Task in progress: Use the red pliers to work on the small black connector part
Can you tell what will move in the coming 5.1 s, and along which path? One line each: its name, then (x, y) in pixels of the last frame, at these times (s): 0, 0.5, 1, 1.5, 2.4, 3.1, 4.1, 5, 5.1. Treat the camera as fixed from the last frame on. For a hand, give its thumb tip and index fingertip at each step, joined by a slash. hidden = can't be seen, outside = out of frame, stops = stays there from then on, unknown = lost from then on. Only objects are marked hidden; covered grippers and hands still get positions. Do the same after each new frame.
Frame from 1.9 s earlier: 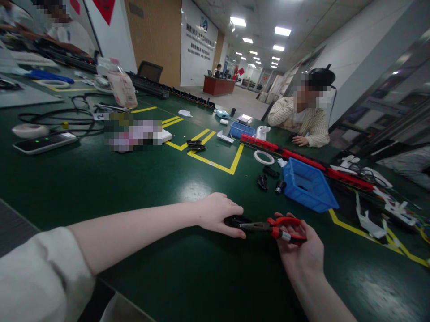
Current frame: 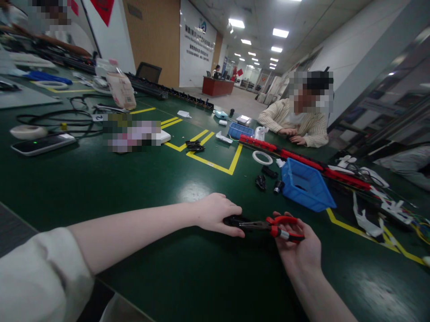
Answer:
red and black needle-nose pliers: (273, 227) (274, 226) (276, 225) (274, 227) (275, 227) (275, 229) (278, 223) (264, 213) (263, 217)
small black connector part: (235, 221) (236, 218) (236, 218) (236, 219) (236, 221) (235, 223) (235, 217) (227, 205) (229, 208)
left hand: (243, 239)/(231, 222) (245, 237)/(232, 220) (245, 236)/(231, 219) (245, 238)/(232, 220) (243, 241)/(230, 222) (243, 241)/(231, 222) (245, 233)/(232, 220) (237, 217)/(226, 209) (237, 222)/(226, 210)
right hand: (295, 223)/(288, 214) (297, 222)/(289, 214) (301, 221)/(290, 214) (297, 221)/(287, 214) (297, 222)/(291, 215) (301, 220)/(295, 215) (312, 214)/(303, 207) (274, 238)/(282, 204) (272, 242)/(280, 208)

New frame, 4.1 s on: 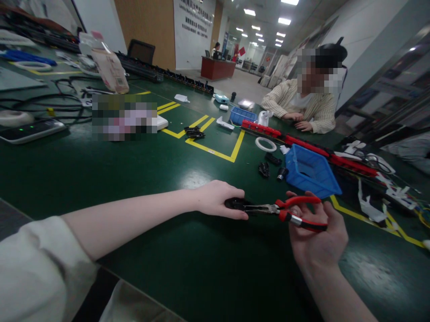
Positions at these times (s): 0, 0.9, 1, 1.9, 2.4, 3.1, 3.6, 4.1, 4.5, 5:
red and black needle-nose pliers: (282, 210) (267, 200) (266, 204) (265, 206) (272, 214) (269, 219) (272, 216) (271, 218) (273, 218) (269, 219)
small black connector part: (237, 204) (230, 193) (231, 196) (233, 195) (240, 205) (239, 206) stops
left hand: (247, 220)/(235, 207) (239, 204)/(228, 197) (239, 209)/(228, 198) (240, 209)/(230, 198) (250, 224)/(237, 209) (249, 225)/(235, 209) (248, 226)/(235, 210) (248, 226)/(236, 210) (247, 227)/(236, 211) (246, 229)/(234, 212)
right hand: (319, 200)/(309, 194) (277, 224)/(286, 191) (275, 227)/(283, 194) (262, 216)/(266, 202) (267, 223)/(270, 209) (264, 229)/(268, 214) (267, 226)/(271, 209) (266, 226)/(270, 211) stops

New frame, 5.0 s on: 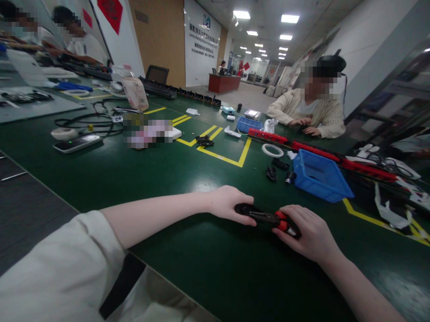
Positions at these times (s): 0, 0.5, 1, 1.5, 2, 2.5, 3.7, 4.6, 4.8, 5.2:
right hand: (275, 228)/(277, 214) (276, 227)/(278, 213) (276, 227)/(277, 209) (279, 226)/(279, 202) (278, 226)/(278, 201) (276, 227)/(277, 202) (278, 226)/(280, 202) (274, 229)/(275, 217) (275, 229)/(277, 216) (276, 225)/(278, 213)

